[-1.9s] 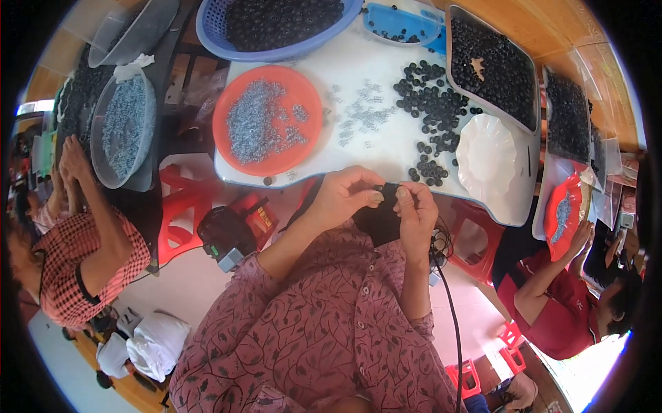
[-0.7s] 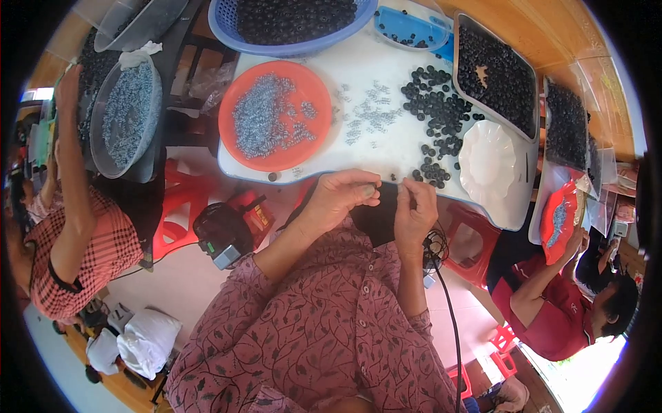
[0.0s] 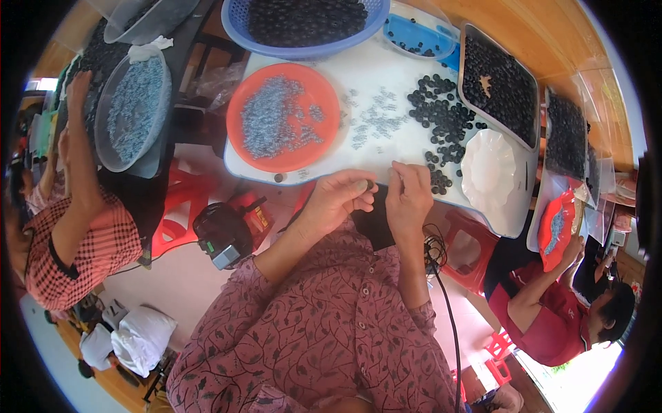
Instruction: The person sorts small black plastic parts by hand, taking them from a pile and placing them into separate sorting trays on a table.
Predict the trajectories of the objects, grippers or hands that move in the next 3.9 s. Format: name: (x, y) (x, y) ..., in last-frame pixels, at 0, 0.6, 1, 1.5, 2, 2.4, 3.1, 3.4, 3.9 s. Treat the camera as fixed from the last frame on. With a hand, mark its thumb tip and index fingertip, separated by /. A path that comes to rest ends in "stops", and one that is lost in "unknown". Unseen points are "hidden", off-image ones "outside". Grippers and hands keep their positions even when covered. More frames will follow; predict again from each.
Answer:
round black plastic cap: (369, 185) (363, 181) (366, 181) (373, 191) (376, 193) (379, 200) (374, 193) (378, 197) (384, 197)
left hand: (360, 183)/(372, 176) (354, 179)/(366, 171) (357, 178)/(369, 171) (365, 188)/(375, 183) (368, 190)/(379, 186) (372, 197)/(381, 192) (365, 190)/(376, 186) (369, 192)/(380, 186) (373, 194)/(384, 188)
right hand: (396, 171)/(397, 165) (385, 157)/(389, 153) (379, 185)/(383, 180) (381, 195)/(383, 191) (383, 197)/(387, 194) (384, 201)/(388, 199) (398, 186)/(403, 179) (393, 195)/(396, 189) (390, 198)/(392, 190)

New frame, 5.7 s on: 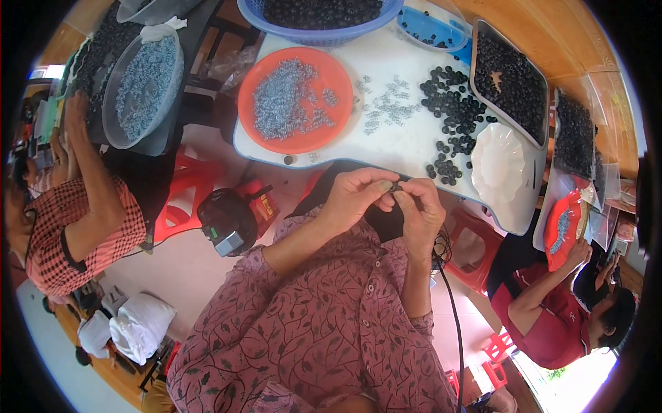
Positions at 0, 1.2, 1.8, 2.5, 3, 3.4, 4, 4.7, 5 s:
round black plastic cap: (395, 188) (384, 182) (381, 179) (393, 179) (398, 193) hidden hidden hidden hidden
left hand: (384, 182)/(395, 177) (374, 178)/(387, 172) (371, 174)/(387, 171) (390, 187)/(399, 169) (395, 196)/(406, 187) (359, 70)/(357, 58) (387, 100)/(386, 93) (419, 148)/(429, 142) (418, 157)/(420, 150)
right hand: (397, 192)/(403, 186) (399, 196)/(403, 184) (395, 191)/(398, 183) (400, 191)/(401, 182) (406, 193)/(403, 196) (401, 194)/(397, 194) (404, 191)/(401, 188) (407, 190)/(407, 184) (411, 188)/(413, 181)

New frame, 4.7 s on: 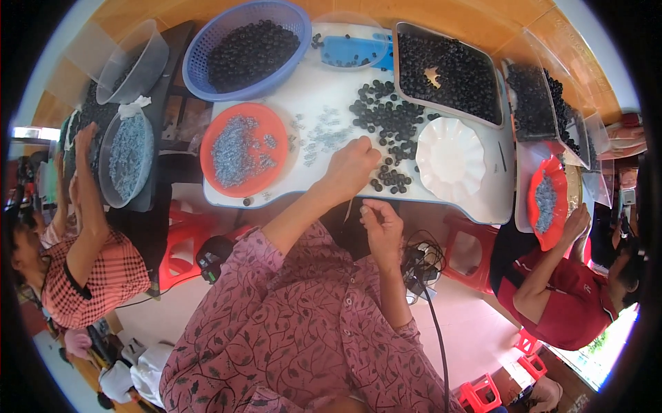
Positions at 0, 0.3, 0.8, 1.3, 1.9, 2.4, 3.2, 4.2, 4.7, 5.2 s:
round black plastic cap: hidden (366, 171) (354, 198) (351, 202) (350, 204) (351, 204) (339, 201) stops
left hand: (367, 166)/(376, 158) (363, 175)/(366, 168) (348, 197)/(355, 195) (343, 200)/(351, 198) (345, 202)/(351, 203) (345, 203)/(351, 201) (334, 196)/(340, 193) stops
right hand: (365, 208)/(365, 202) (366, 206)/(368, 199) (356, 205)/(359, 194) (351, 207)/(356, 204) (349, 209)/(357, 205) (354, 209)/(357, 202) (358, 196)/(364, 190) (388, 199)/(390, 194) (392, 189)/(395, 184) (391, 184)/(396, 179)

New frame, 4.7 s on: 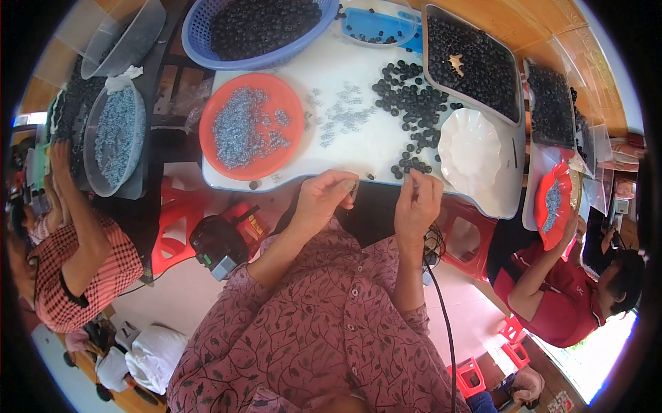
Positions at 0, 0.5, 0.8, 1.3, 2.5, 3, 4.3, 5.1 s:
round black plastic cap: (355, 186) (355, 185) (355, 185) (355, 184) (349, 179) (351, 181) (345, 183) (336, 181)
left hand: (350, 184)/(356, 177) (349, 182)/(356, 179) (350, 182)/(356, 177) (351, 182)/(357, 177) (340, 175)/(351, 171) (343, 178)/(352, 172) (336, 179)/(347, 175) (326, 176)/(338, 172)
right hand: (410, 176)/(413, 172) (409, 171)/(414, 166) (410, 169)/(415, 163) (409, 166)/(414, 162) (387, 179)/(391, 176) (401, 183)/(406, 180) (368, 154)/(369, 149) (352, 136)/(355, 135)

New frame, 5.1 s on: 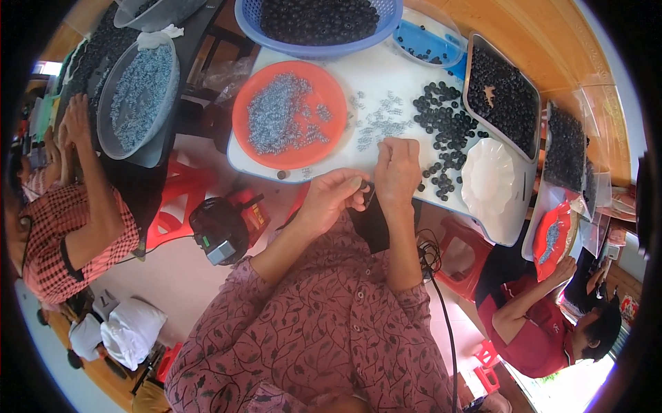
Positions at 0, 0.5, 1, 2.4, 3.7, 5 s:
round black plastic cap: (364, 185) (364, 185) (362, 178) (374, 193) (374, 192) (385, 198)
left hand: (356, 179)/(367, 177) (356, 181)/(367, 178) (355, 172)/(366, 170) (366, 187)/(379, 185) (369, 189)/(379, 185) (375, 194)/(385, 188)
right hand: (385, 145)/(388, 144) (379, 143)/(382, 139) (385, 167)/(388, 164) (405, 198)/(408, 192) (395, 202)/(397, 195) (387, 206)/(393, 195)

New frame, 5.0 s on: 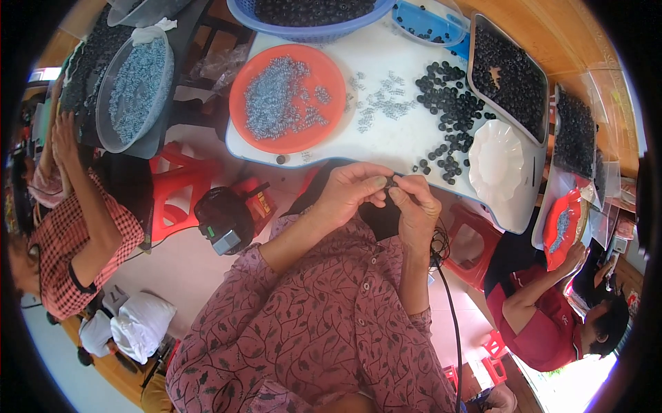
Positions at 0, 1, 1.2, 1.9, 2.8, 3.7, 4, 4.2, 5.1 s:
round black plastic cap: (389, 182) (383, 185) (384, 186) (372, 176) hidden hidden hidden hidden hidden
round black plastic cap: (415, 168) (415, 168) (415, 168) (415, 168) (415, 168) (423, 166) (415, 165) (410, 165) (383, 162)
left hand: (378, 178)/(389, 172) (378, 181)/(385, 172) (378, 183)/(384, 172) (362, 170)/(377, 167) (331, 36)/(332, 45) (413, 164)/(421, 159) (415, 167)/(422, 161) (416, 165)/(420, 158) (373, 160)/(384, 151)
right hand: (391, 190)/(397, 179) (387, 190)/(390, 181) (383, 191)/(386, 182) (386, 191)/(395, 175) (401, 189)/(408, 176) (422, 186)/(426, 179) (419, 186)/(423, 180) (416, 185)/(419, 179) (410, 174)/(414, 168)

